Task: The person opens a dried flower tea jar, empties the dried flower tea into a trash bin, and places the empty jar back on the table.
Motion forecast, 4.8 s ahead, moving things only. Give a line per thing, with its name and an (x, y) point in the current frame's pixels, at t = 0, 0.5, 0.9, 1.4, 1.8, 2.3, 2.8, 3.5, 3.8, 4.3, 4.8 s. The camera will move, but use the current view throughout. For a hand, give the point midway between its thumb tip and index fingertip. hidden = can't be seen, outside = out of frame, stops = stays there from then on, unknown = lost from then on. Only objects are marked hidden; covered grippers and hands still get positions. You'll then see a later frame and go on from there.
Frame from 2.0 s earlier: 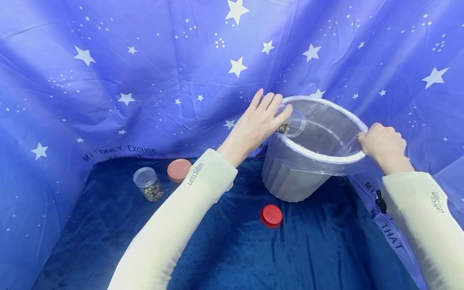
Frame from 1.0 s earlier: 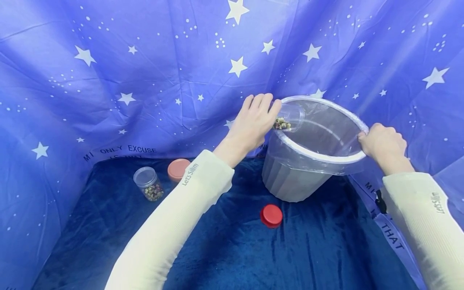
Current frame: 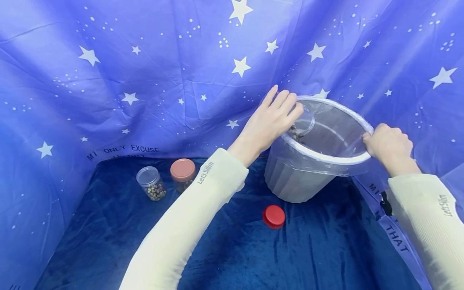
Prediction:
open clear plastic jar: (297, 121) (295, 120) (294, 118) (290, 114) (292, 113) (297, 112) (295, 116) (298, 120) (299, 123) stops
left hand: (296, 107) (294, 108) (287, 112) (279, 114) (284, 114) (292, 111) (294, 110) (304, 109) stops

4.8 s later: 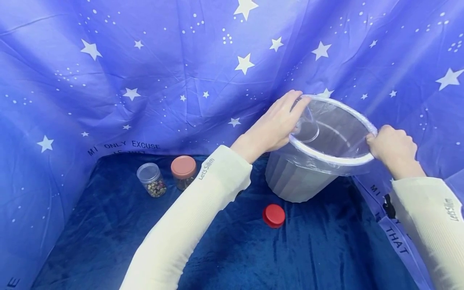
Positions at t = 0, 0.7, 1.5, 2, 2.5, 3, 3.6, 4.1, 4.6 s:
open clear plastic jar: (303, 123) (305, 125) (306, 125) (307, 123) (301, 120) (293, 116) (274, 111) (262, 111) (249, 118)
left hand: (308, 109) (304, 112) (297, 116) (291, 119) (288, 123) (284, 125) (269, 119) (260, 118) (250, 125)

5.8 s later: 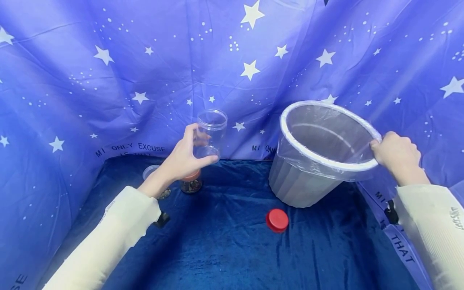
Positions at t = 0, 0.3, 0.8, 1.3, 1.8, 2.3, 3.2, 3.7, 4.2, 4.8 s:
open clear plastic jar: (210, 135) (204, 145) (192, 158) (183, 167) (172, 181) (168, 190) (167, 201) stops
left hand: (216, 143) (211, 152) (199, 163) (190, 172) (179, 185) (174, 194) (172, 202) (174, 202) (177, 204) (178, 205)

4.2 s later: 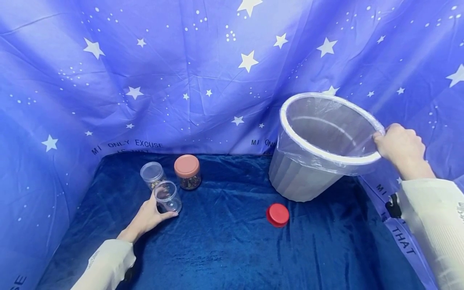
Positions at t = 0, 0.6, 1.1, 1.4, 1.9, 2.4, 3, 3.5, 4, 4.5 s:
left hand: (175, 201) (177, 202) (174, 203) (172, 204) (164, 205) (152, 196) (139, 186) (146, 181) (151, 183) (155, 186)

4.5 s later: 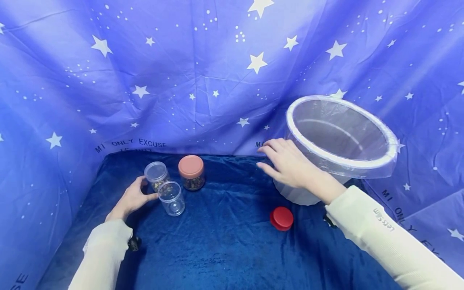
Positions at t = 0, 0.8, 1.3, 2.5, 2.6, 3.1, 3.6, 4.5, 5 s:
clear-lidded jar of dried flower buds: (158, 177) (158, 178) (152, 177) (160, 161) (163, 160) (178, 160) (193, 164) (225, 176) (233, 182)
left hand: (159, 186) (166, 185) (158, 185) (159, 167) (162, 166) (177, 164) (192, 167) (222, 179) (230, 185)
right hand: (265, 158) (263, 187) (265, 194) (262, 191) (262, 190) (262, 189) (262, 188) (257, 172) (254, 172)

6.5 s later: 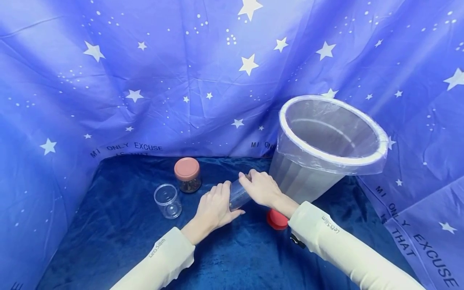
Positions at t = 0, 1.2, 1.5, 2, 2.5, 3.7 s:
left hand: (241, 197) (244, 200) (248, 203) (242, 199) (235, 193) (236, 198)

